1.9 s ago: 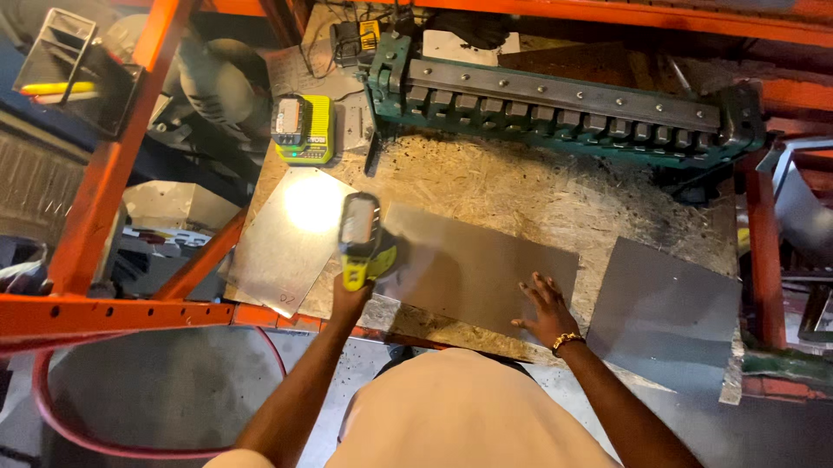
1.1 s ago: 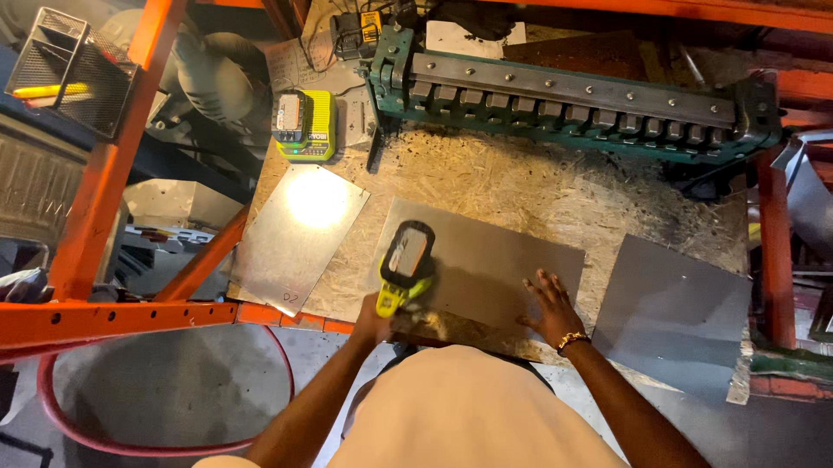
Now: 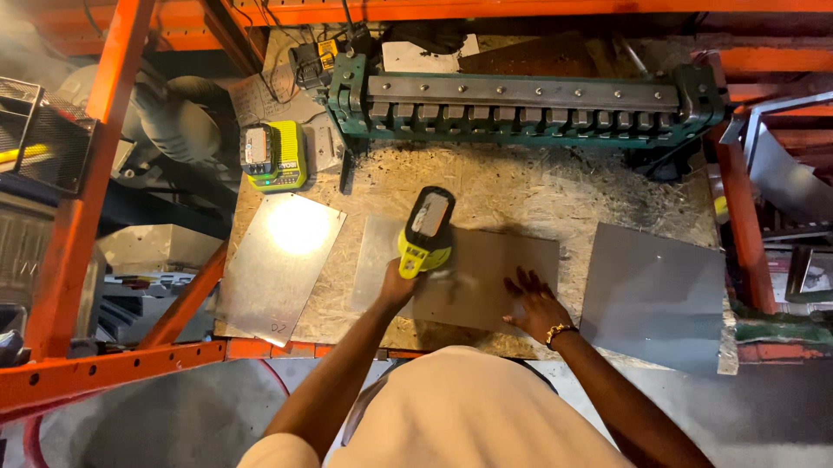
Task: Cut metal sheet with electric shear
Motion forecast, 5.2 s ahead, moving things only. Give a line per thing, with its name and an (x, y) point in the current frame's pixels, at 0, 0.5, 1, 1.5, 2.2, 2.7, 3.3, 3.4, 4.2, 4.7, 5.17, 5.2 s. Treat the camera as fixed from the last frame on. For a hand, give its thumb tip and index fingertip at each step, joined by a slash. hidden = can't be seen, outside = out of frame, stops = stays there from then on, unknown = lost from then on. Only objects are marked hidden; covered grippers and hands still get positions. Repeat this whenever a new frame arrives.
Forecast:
lime green and black cordless sander: (424, 233) (400, 305) (405, 279) (433, 222) (395, 270) (429, 250) (384, 275) (395, 292) (451, 255) (453, 254) (439, 263) (441, 266)
left hand: (427, 273)/(425, 269) (404, 348)/(401, 342) (402, 321)/(403, 320) (435, 263)/(431, 259) (400, 315)/(395, 308) (430, 289)/(426, 288) (380, 312)/(379, 309) (400, 332)/(397, 333) (451, 296)/(449, 293) (451, 294)/(451, 290) (436, 307)/(435, 306) (436, 308)/(435, 308)

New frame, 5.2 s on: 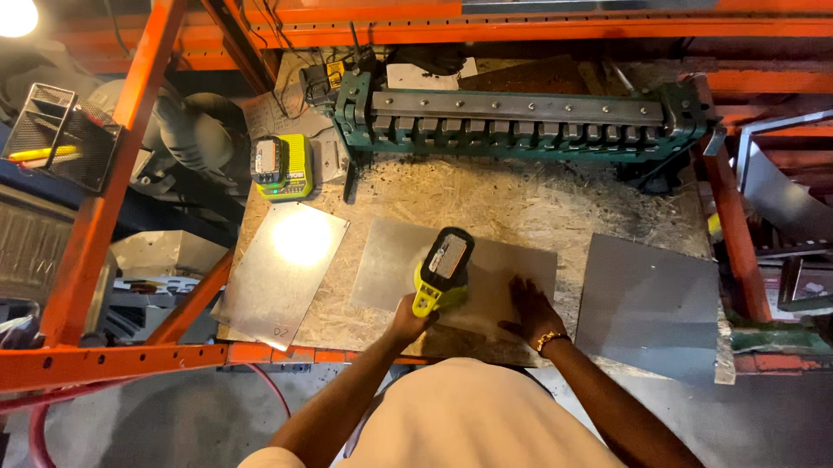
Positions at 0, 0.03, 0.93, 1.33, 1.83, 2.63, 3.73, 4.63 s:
lime green and black cordless sander: (441, 270) (443, 273) (452, 289) (434, 266) (435, 270) (484, 269) (456, 223) (422, 214)
left hand: (438, 313)/(437, 312) (438, 314)/(436, 314) (439, 332)/(444, 326) (433, 308)/(437, 302) (434, 314)/(434, 312) (474, 310)/(474, 304) (457, 256)/(453, 256) (420, 252)/(418, 247)

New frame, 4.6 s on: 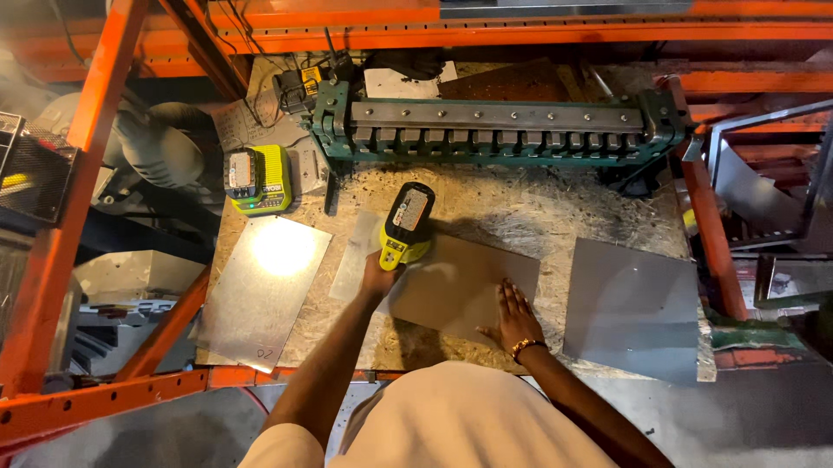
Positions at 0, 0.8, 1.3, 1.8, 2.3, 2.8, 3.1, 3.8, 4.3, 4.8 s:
lime green and black cordless sander: (406, 225) (384, 228) (373, 244) (429, 293) (422, 268) (442, 294) (421, 281) (415, 311) (399, 256) (416, 253)
dull grey rectangular metal sheet: (435, 278) (445, 282) (461, 280) (464, 286) (461, 277) (450, 263) (448, 265) (430, 266) (426, 266) (458, 258)
left hand: (406, 264)/(403, 258) (386, 268)/(382, 265) (379, 286)/(375, 284) (419, 330)/(419, 324) (414, 307)/(410, 304) (434, 333)/(436, 327) (425, 324)/(424, 320) (423, 353)/(417, 348) (410, 295)/(407, 288) (415, 292)/(417, 291)
right hand: (478, 330)/(498, 285) (494, 329)/(503, 279) (514, 303)/(517, 263) (471, 301)/(496, 285) (464, 295)/(491, 275) (466, 276)/(475, 246) (468, 277)/(472, 242) (454, 264)/(437, 238) (404, 363)/(391, 334) (489, 359)/(485, 338)

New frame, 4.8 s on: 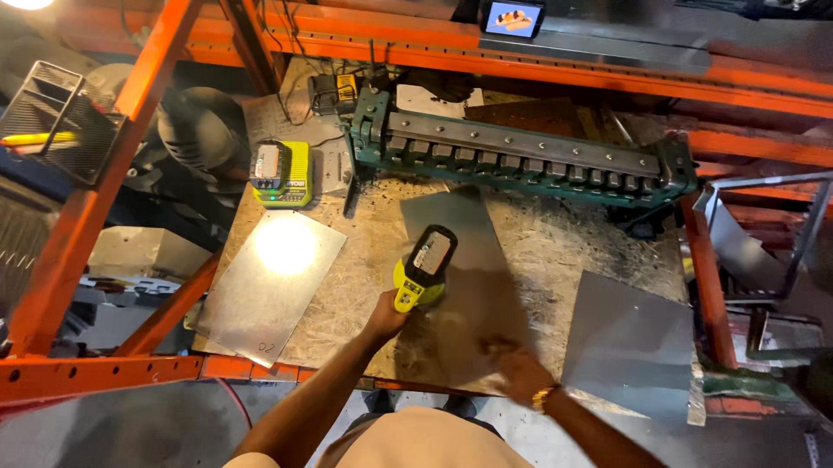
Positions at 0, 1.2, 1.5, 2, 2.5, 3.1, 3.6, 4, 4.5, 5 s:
lime green and black cordless sander: (424, 268) (453, 283) (475, 273) (454, 229) (435, 231) (435, 226) (449, 219) (450, 237) (437, 222) (424, 216)
dull grey rectangular metal sheet: (463, 278) (484, 294) (478, 292) stops
left hand: (419, 306)/(421, 306) (448, 323)/(448, 317) (465, 308)/(466, 305) (455, 265)/(456, 255) (432, 267)/(429, 268) (434, 264)/(436, 255) (454, 257)/(451, 250) (442, 272)/(446, 266) (437, 258)/(436, 253) (426, 255)/(425, 251)
right hand: (484, 381)/(482, 360) (474, 341)/(504, 314) (474, 343)/(502, 314) (479, 345)/(501, 310) (486, 342)/(505, 306) stops

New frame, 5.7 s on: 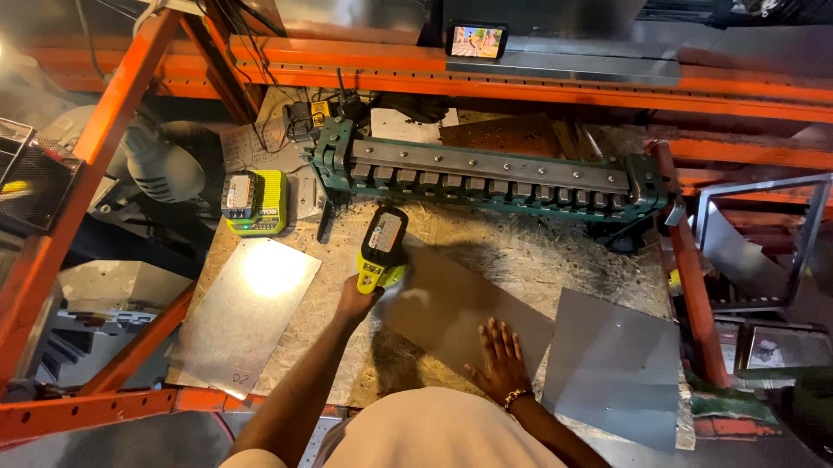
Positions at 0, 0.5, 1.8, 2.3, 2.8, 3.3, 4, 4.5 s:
lime green and black cordless sander: (381, 250) (366, 264) (386, 286) (405, 292) (409, 283) (423, 285) (404, 262) (380, 262)
dull grey rectangular metal sheet: (453, 313) (458, 308) (454, 308) (454, 308) (454, 307) (447, 304) (441, 311) (436, 317)
left hand: (381, 291)/(381, 287) (367, 308)/(364, 306) (385, 331)/(391, 319) (400, 333)/(405, 325) (409, 323)/(412, 315) (415, 329)/(423, 315) (404, 301)/(403, 296) (384, 304)/(382, 300)
right hand: (466, 364)/(481, 325) (465, 361)/(483, 321) (468, 360)/(482, 321) (468, 360)/(484, 319) (466, 361)/(483, 318) (464, 365)/(478, 315) (469, 372)/(470, 315) (476, 373)/(464, 316)

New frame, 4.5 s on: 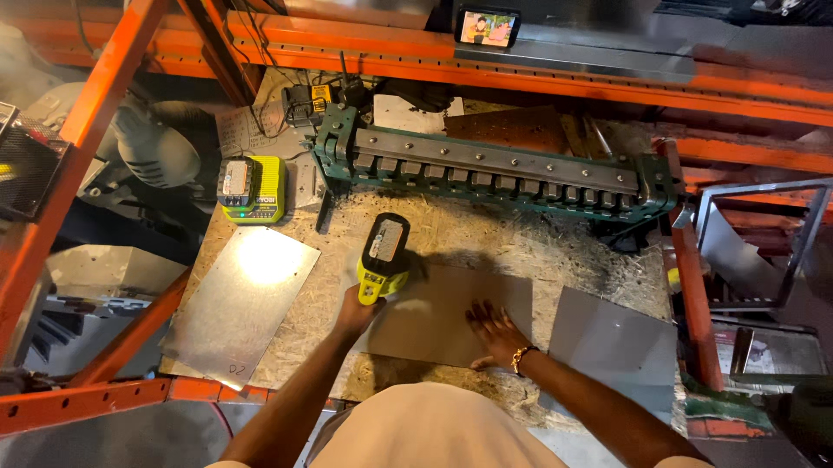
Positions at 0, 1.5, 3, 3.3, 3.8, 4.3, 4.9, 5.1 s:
lime green and black cordless sander: (381, 257) (449, 278) (484, 287) (472, 290) (412, 309) (362, 308) (391, 353) (410, 361)
dull grey rectangular metal sheet: (436, 313) (429, 327) (419, 334) (417, 332) (419, 329) (423, 332) (429, 328) (428, 326)
left hand: (384, 300)/(382, 295) (441, 318)/(439, 315) (469, 317)/(465, 313) (471, 326)/(465, 319) (398, 348)/(403, 339) (361, 352)/(358, 349) (393, 397)/(396, 392) (410, 410)/(407, 401)
right hand: (474, 371)/(464, 313) (467, 354)/(485, 311) (463, 359)/(463, 349) (515, 345)/(507, 307) (472, 336)/(476, 298) (469, 350)/(486, 312) (473, 354)/(494, 321) (490, 351)/(489, 321)

